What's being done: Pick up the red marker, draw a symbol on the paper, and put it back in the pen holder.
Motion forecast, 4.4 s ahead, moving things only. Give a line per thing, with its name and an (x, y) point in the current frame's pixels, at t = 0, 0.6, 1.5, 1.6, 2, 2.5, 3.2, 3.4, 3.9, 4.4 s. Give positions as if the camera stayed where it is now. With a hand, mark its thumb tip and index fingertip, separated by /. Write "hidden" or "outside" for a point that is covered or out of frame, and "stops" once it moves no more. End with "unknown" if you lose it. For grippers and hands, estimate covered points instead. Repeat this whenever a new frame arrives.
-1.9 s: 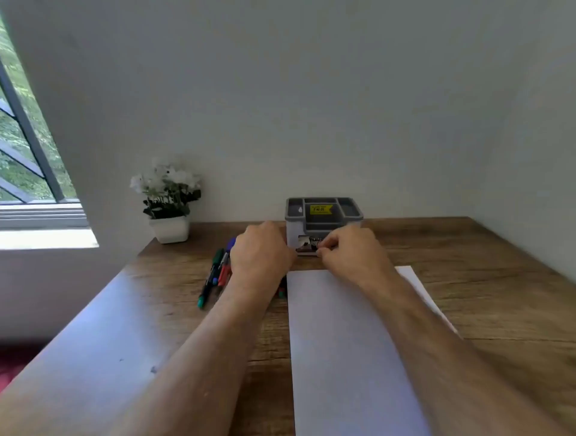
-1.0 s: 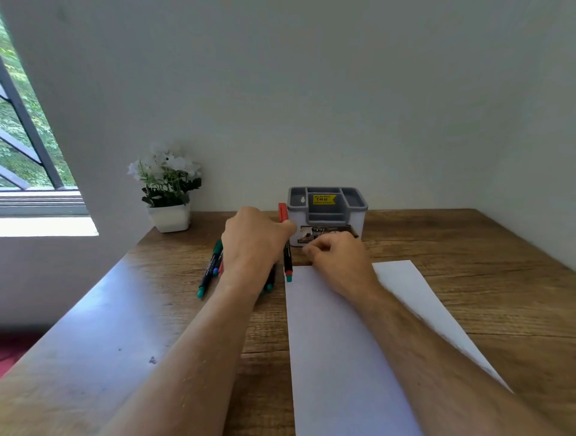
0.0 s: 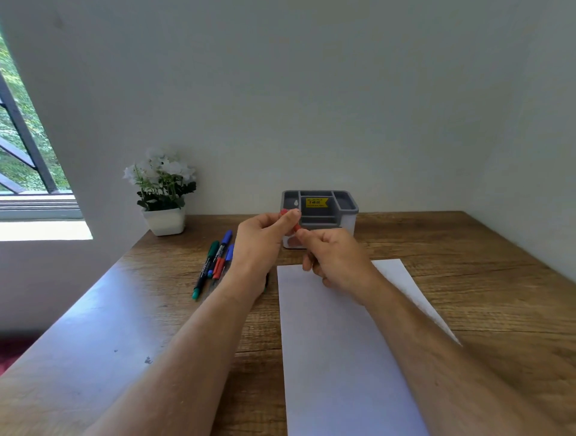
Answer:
red-capped marker: (301, 233) (310, 232) (334, 229) (332, 239) (355, 240) (325, 245) (313, 247) stops
left hand: (296, 210)/(298, 225) (286, 210)/(288, 217) (322, 291)/(319, 264) (323, 291)/(319, 265) (304, 274)/(303, 266) (286, 264)/(286, 261) (281, 260)/(284, 254) stops
right hand: (300, 228)/(290, 245) (296, 226)/(309, 252) (330, 211)/(325, 198) (327, 212)/(319, 204) (326, 222)/(319, 233) (295, 255)/(301, 260) (283, 258)/(296, 266) stops

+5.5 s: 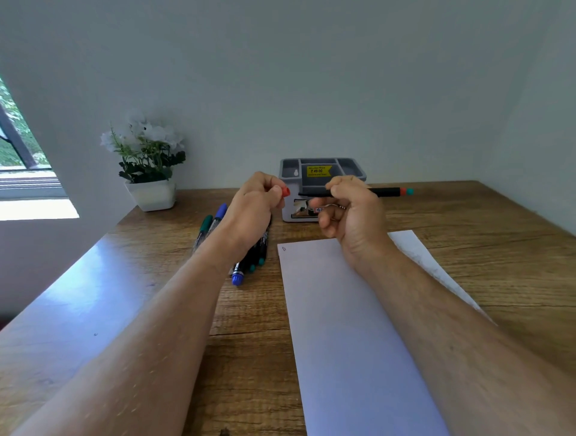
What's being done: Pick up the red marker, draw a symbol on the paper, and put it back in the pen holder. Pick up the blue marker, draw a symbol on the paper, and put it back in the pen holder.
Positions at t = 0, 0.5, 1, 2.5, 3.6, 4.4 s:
red-capped marker: (356, 192) (337, 190) (304, 189) (282, 145) (287, 163) (287, 163)
blue-capped marker: (242, 265) (242, 265) (242, 265) (242, 265) (242, 265) (253, 240)
left hand: (274, 190)/(287, 190) (291, 195)/(293, 190) (260, 171)/(256, 173) (290, 144)/(278, 111) (273, 166)/(264, 165) (263, 201)/(242, 215)
right hand: (330, 188)/(323, 187) (311, 193)/(307, 189) (311, 189)/(313, 191) (341, 194)/(345, 177) (329, 205)/(334, 187) (314, 205)/(314, 195)

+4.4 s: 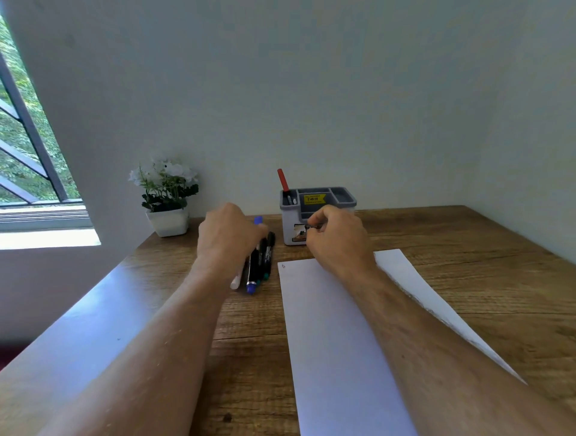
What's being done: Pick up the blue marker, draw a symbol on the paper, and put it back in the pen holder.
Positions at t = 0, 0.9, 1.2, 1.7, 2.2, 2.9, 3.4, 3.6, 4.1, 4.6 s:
blue-capped marker: (255, 256) (298, 227) (301, 230) (302, 219) (303, 216) (314, 237) (301, 246) stops
left hand: (265, 224)/(246, 237) (287, 195)/(287, 201) (292, 201)/(292, 209) (266, 191)/(269, 196) (263, 211)/(281, 209) (286, 268)/(291, 259) (286, 268)/(287, 262) stops
right hand: (310, 227)/(309, 218) (292, 211)/(292, 216) (294, 215)/(293, 224) (297, 200)/(301, 222) (311, 201)/(304, 188) (304, 232)/(305, 239) (294, 237)/(303, 250) (293, 239)/(301, 251) (294, 239)/(305, 250) (295, 241)/(307, 251)

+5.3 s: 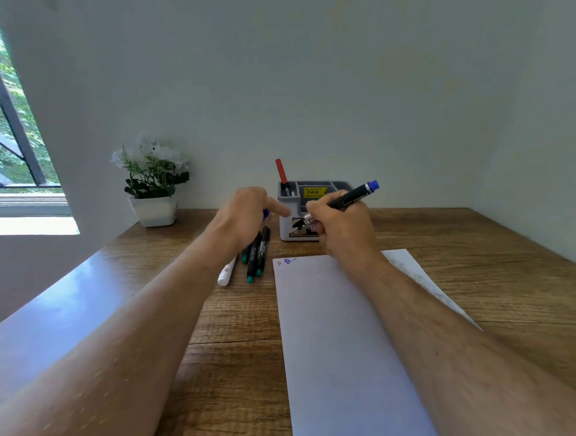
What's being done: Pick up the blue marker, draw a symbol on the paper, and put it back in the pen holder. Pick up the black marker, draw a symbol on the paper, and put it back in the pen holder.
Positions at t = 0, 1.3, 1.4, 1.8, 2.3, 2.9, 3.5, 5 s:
blue-capped marker: (340, 202) (321, 194) (310, 193) (290, 212) (287, 208) (290, 187) (309, 169) (300, 177)
left hand: (274, 206)/(280, 210) (278, 188)/(280, 185) (268, 185)/(267, 184) (253, 181)/(256, 185) (274, 193)/(254, 179) (292, 169)/(262, 147) (312, 151)/(301, 131) (282, 175)/(269, 171)
right hand: (309, 200)/(313, 204) (322, 183)/(317, 190) (310, 191)/(318, 196) (284, 215)/(295, 216) (285, 211)/(293, 215) (318, 227)/(320, 217) (313, 227)/(315, 209) (307, 225)/(311, 214)

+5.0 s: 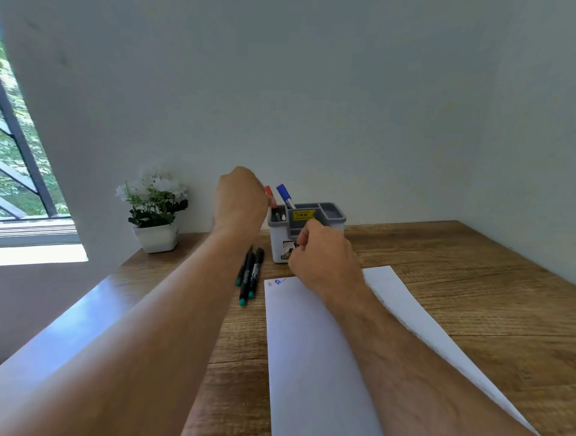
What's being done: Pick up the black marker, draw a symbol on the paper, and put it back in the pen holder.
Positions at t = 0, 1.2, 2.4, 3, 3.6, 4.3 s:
black marker with teal end: (256, 272) hidden (293, 226) (287, 232) (292, 227) (312, 236)
left hand: (272, 201)/(259, 198) (264, 257)/(249, 252) (293, 212)/(301, 213) (280, 198)/(284, 209) (271, 190)/(274, 203) (268, 211)/(273, 209)
right hand: (295, 247)/(299, 236) (297, 250)/(298, 243) (304, 200)/(290, 209) (288, 227)/(281, 232) (280, 218)/(288, 235) (301, 221)/(311, 189)

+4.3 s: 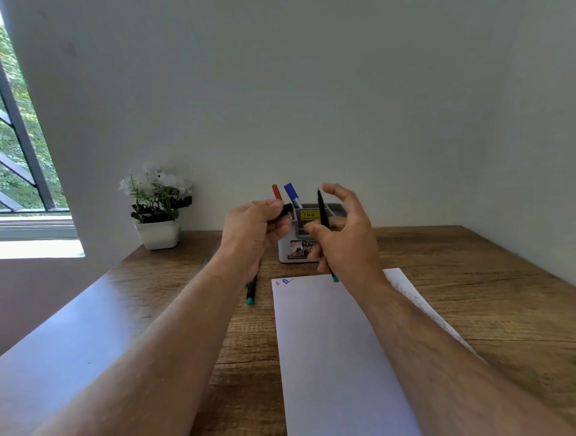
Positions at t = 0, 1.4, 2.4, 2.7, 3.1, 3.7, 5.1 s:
black marker with teal end: (327, 234) (323, 248) (324, 249) (324, 250) (328, 248) (353, 223) (294, 236)
left hand: (277, 208)/(282, 206) (289, 287)/(282, 269) (288, 285)/(282, 268) (288, 285)/(281, 268) (290, 282)/(284, 273) (270, 229)/(292, 211) (260, 204)/(251, 202)
right hand: (311, 220)/(322, 187) (295, 259)/(305, 270) (295, 259)/(304, 270) (295, 261)/(304, 272) (299, 260)/(310, 269) (317, 220)/(317, 220) (293, 243)/(296, 237)

